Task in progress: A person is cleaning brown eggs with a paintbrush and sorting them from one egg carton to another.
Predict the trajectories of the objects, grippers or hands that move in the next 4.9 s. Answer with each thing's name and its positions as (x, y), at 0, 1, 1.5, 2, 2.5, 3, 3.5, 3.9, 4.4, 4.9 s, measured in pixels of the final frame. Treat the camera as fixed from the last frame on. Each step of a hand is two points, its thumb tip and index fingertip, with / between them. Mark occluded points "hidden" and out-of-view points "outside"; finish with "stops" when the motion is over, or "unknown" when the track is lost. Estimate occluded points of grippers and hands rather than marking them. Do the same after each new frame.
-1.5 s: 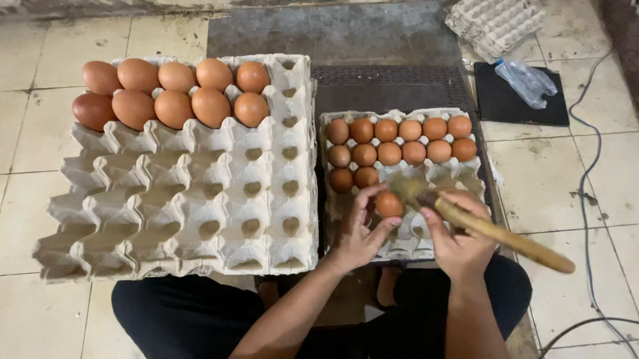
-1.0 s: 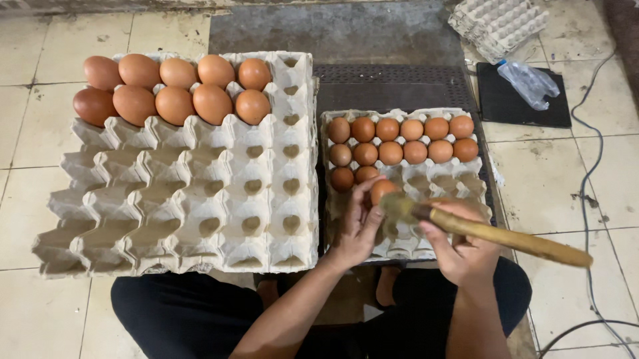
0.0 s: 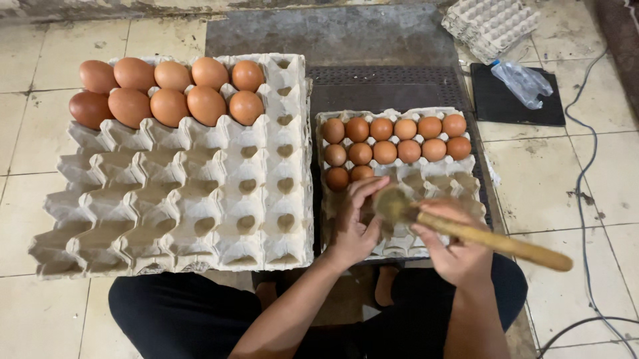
wooden-handled paintbrush: (471, 233) (465, 234) (535, 228) (483, 214) (472, 225) (478, 222) (460, 233) (464, 227) (473, 227) (480, 222)
left hand: (386, 208)/(385, 178) (391, 214)/(387, 180) (391, 219)/(379, 185) (383, 212)/(373, 177) (381, 214)/(375, 177) (381, 216)/(372, 178) (382, 214)/(372, 176) (380, 214)/(374, 179) (391, 216)/(365, 198) (397, 222)/(379, 187)
right hand: (413, 222)/(420, 213) (417, 219)/(419, 212) (481, 208)/(493, 193) (423, 215)/(434, 203) (409, 221)/(424, 212) (420, 212)/(431, 206) (404, 219)/(418, 209) (407, 218)/(423, 204) (413, 221)/(424, 209) (422, 207)/(429, 203)

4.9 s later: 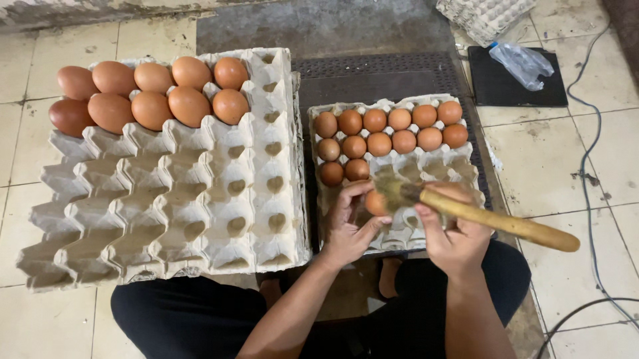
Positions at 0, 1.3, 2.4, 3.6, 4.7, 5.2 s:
wooden-handled paintbrush: (475, 214) (462, 227) (474, 212) (455, 198) (431, 213) (351, 170)
brown egg: (377, 201) (371, 191) (372, 198) (303, 356) (259, 66) (259, 66)
left hand: (391, 217)/(372, 183) (378, 213)/(362, 172) (382, 213)/(364, 182) outside/(326, 342) (224, 129)/(209, 61) (192, 301)/(173, 320)
right hand: (416, 201)/(423, 196) (409, 215)/(411, 211) (418, 206)/(427, 200) (422, 196)/(425, 181) (413, 210)/(406, 199) (358, 181)/(365, 157)

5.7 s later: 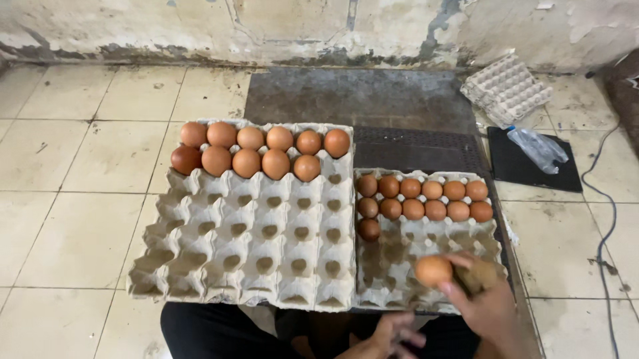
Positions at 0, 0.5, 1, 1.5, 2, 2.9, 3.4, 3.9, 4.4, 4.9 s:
wooden-handled paintbrush: (477, 275) (485, 317) (508, 303) (491, 335) (500, 358) outside outside outside (485, 350) (484, 333)
brown egg: (433, 270) (411, 347) (350, 293) (368, 294) (377, 297) (379, 290) (377, 284) (383, 278) (373, 274) (376, 275)
left hand: (390, 322)/(410, 315) outside/(421, 333) (372, 316)/(350, 262) (379, 318)/(373, 258) (373, 316)/(379, 256) (377, 304)/(382, 258) (367, 296)/(375, 262) (361, 289)/(379, 250) (371, 287)/(374, 245) (369, 283)/(382, 251)
right hand: (442, 283)/(443, 259) (449, 343)/(445, 292) (451, 299)/(469, 283) (417, 314)/(438, 294) (417, 326)/(437, 305) (426, 323)/(447, 315) (415, 325)/(426, 317) (409, 321)/(431, 314) (416, 311)/(431, 294) (417, 293)/(436, 277)

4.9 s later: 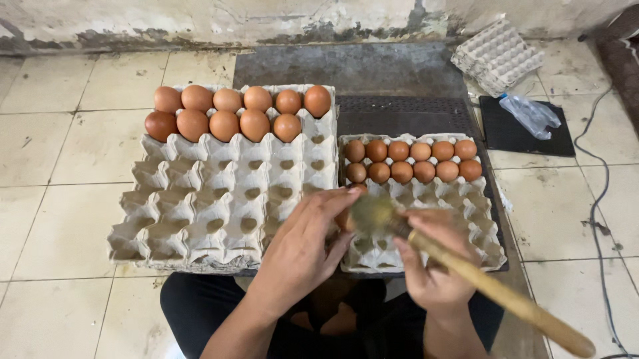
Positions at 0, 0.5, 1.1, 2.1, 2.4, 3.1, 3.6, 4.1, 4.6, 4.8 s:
wooden-handled paintbrush: (464, 269) (453, 273) (434, 280) (446, 263) (447, 240) (377, 122) (324, 105) (436, 149) (366, 177) (376, 148)
brown egg: (350, 214) (342, 214) (348, 209) (355, 223) (361, 226) (346, 136) (319, 122) stops
left hand: (348, 230)/(358, 193) (352, 232)/(348, 196) (327, 237)/(344, 189) (350, 246)/(344, 198) (355, 239)/(356, 213) (354, 237)/(354, 230) (355, 239)/(356, 229) (387, 298)/(396, 298) (410, 242)/(381, 201) (412, 232)/(373, 195)
right hand: (399, 240)/(416, 219) (393, 246)/(406, 227) (385, 261)/(397, 242) (409, 233)/(418, 223) (376, 250)/(389, 215) (343, 149)/(356, 124) (314, 133)/(327, 112) (403, 167)/(410, 143) (374, 186)/(355, 162) (374, 157)/(364, 145)

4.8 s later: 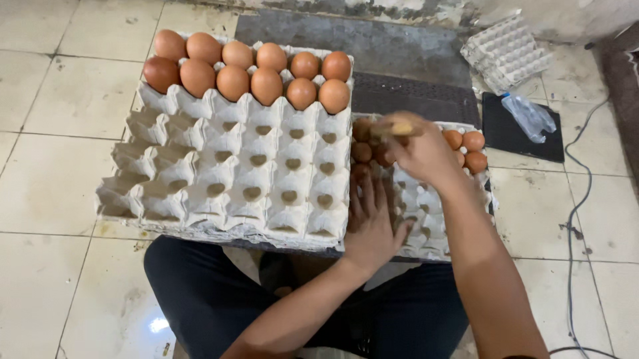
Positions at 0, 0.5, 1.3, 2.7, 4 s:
wooden-handled paintbrush: (389, 130) (409, 111) (465, 115) (468, 133) (377, 160)
left hand: (416, 220)/(380, 179) (405, 212)/(380, 173) stops
right hand: (387, 139)/(377, 125) (389, 125)/(400, 125) (443, 127)/(453, 114) (447, 143)/(462, 128) (376, 170)/(365, 147)

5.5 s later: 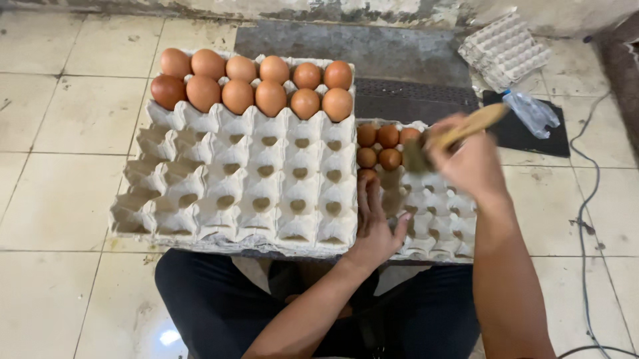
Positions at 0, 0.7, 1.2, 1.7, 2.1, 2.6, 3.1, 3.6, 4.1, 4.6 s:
wooden-handled paintbrush: (452, 135) (487, 117) (515, 121) (411, 142) (395, 139) (419, 125) (449, 132) (475, 124) (521, 119) (367, 132)
right hand: (425, 147)/(428, 130) (467, 121)/(474, 112) (491, 123)/(499, 113) (405, 146)/(392, 132) (376, 147)/(404, 166) (406, 136)/(406, 119) (434, 158)/(420, 147) (469, 132)/(458, 122) (517, 124)/(517, 112) (357, 145)/(363, 131)

